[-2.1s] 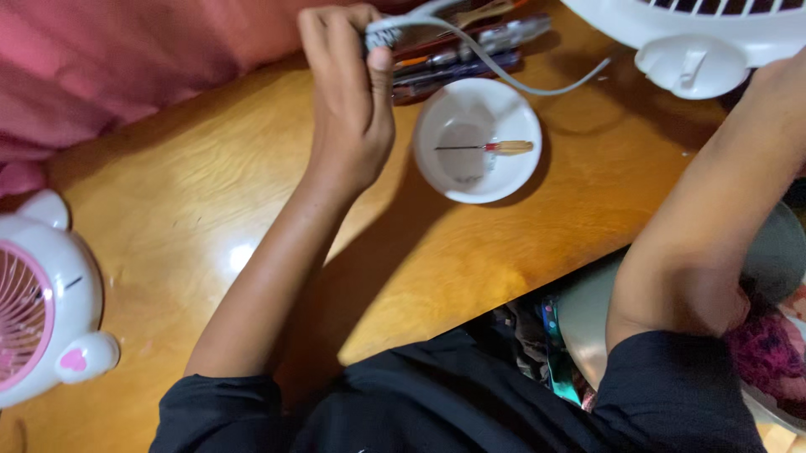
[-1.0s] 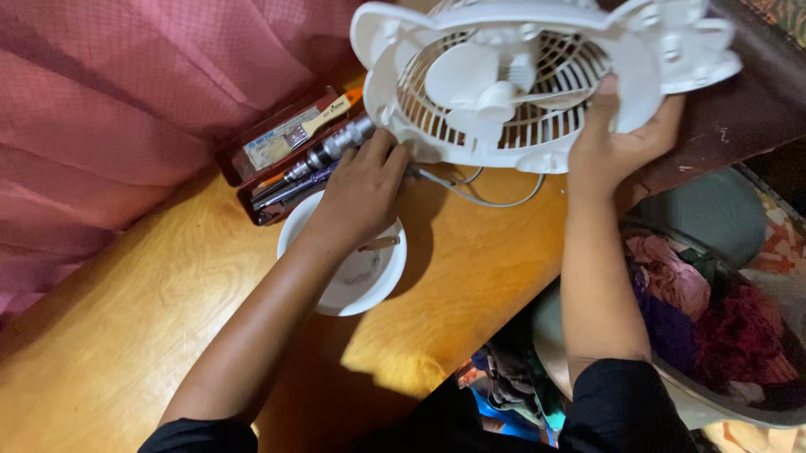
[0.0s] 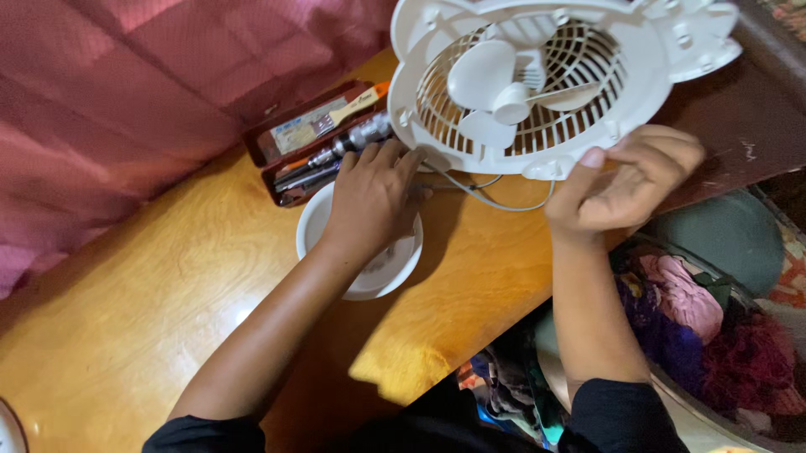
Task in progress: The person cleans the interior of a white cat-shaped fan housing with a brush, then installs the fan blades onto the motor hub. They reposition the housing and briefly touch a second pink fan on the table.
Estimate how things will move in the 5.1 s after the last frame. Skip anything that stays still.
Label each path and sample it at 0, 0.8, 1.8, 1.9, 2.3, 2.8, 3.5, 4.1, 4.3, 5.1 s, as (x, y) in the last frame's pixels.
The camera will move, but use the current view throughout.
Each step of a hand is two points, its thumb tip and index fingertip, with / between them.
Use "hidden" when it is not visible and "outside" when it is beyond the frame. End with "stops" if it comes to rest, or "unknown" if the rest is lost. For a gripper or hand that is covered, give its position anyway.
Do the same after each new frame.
pink and white cat-shaped fan front cover: (8, 430) (8, 430) (8, 430) (8, 430) (8, 430) (8, 430) outside outside outside (157, 390)
round white logo cap: hidden hidden outside outside outside hidden hidden outside outside (111, 418)
left hand: (423, 196)/(418, 156) (281, 249)/(268, 225) (178, 339)/(160, 308) (147, 362)/(128, 331) (41, 443)/(25, 409) outside outside outside outside/(62, 441) (18, 360)/outside
right hand: (595, 146)/(616, 148) (369, 262)/(368, 228) (211, 326)/(213, 295) (185, 348)/(188, 317) (128, 418)/(132, 390) outside/(37, 445) outside/(11, 411) (80, 410)/(80, 366) (96, 399)/(94, 354) (147, 330)/(146, 305)

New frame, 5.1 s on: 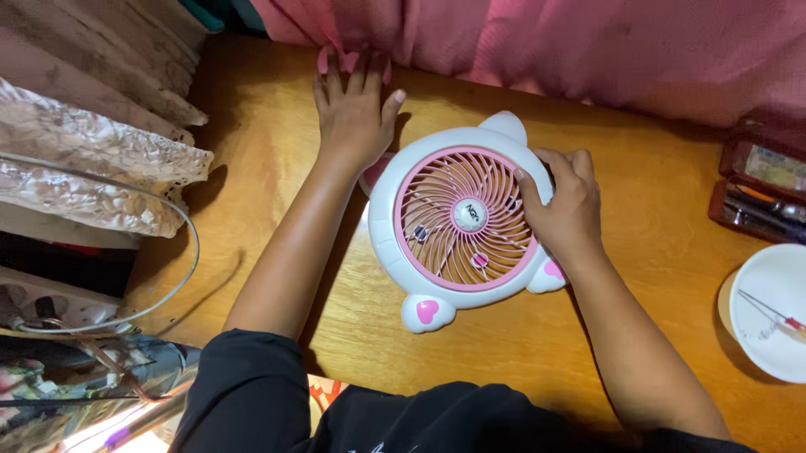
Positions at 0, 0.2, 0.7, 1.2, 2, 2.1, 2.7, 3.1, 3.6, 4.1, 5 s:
pink and white cat-shaped fan front cover: (463, 216) (462, 219) (463, 210) (516, 213) (562, 223) stops
pink plastic bow: (354, 60) (349, 77) (332, 96) (322, 97) stops
round white logo cap: (469, 215) (468, 216) (468, 207) (523, 209) (571, 221) (573, 222) stops
left hand: (400, 95)/(380, 52) (387, 114)/(373, 71) (382, 143)/(367, 100) (486, 213)/(506, 167) (527, 274)/(573, 174) (535, 273)/(578, 174) (541, 267)/(573, 174) stops
right hand: (519, 173)/(533, 155) (519, 174)/(533, 153) (525, 173)/(539, 151) (584, 185)/(597, 166) (533, 219)/(569, 205) (538, 217)/(571, 205) (537, 228)/(562, 198) (539, 225)/(561, 203) (535, 223)/(573, 206) (533, 223)/(585, 206) (533, 222)/(584, 208)

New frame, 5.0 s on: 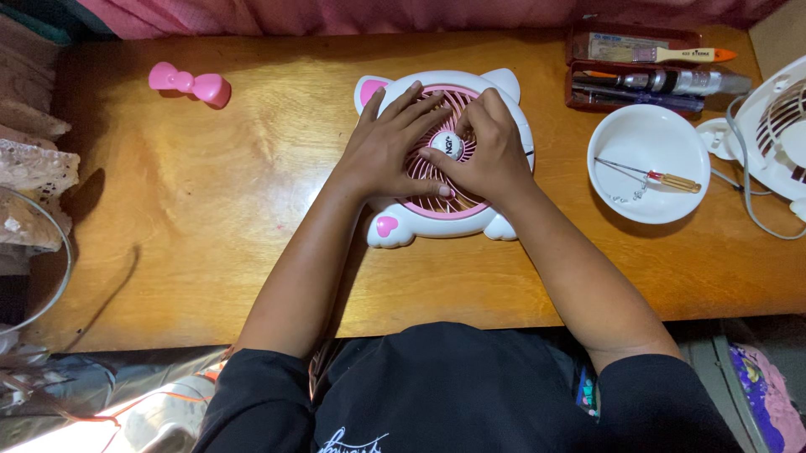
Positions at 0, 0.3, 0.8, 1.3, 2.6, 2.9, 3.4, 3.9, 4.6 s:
right hand: (423, 157)/(462, 132) (433, 159)/(451, 133) (429, 156)/(457, 133) (430, 149)/(464, 134) (458, 160)/(441, 130) (437, 160)/(453, 128) (445, 161)/(449, 135) (435, 165)/(451, 127) (434, 166)/(451, 133)

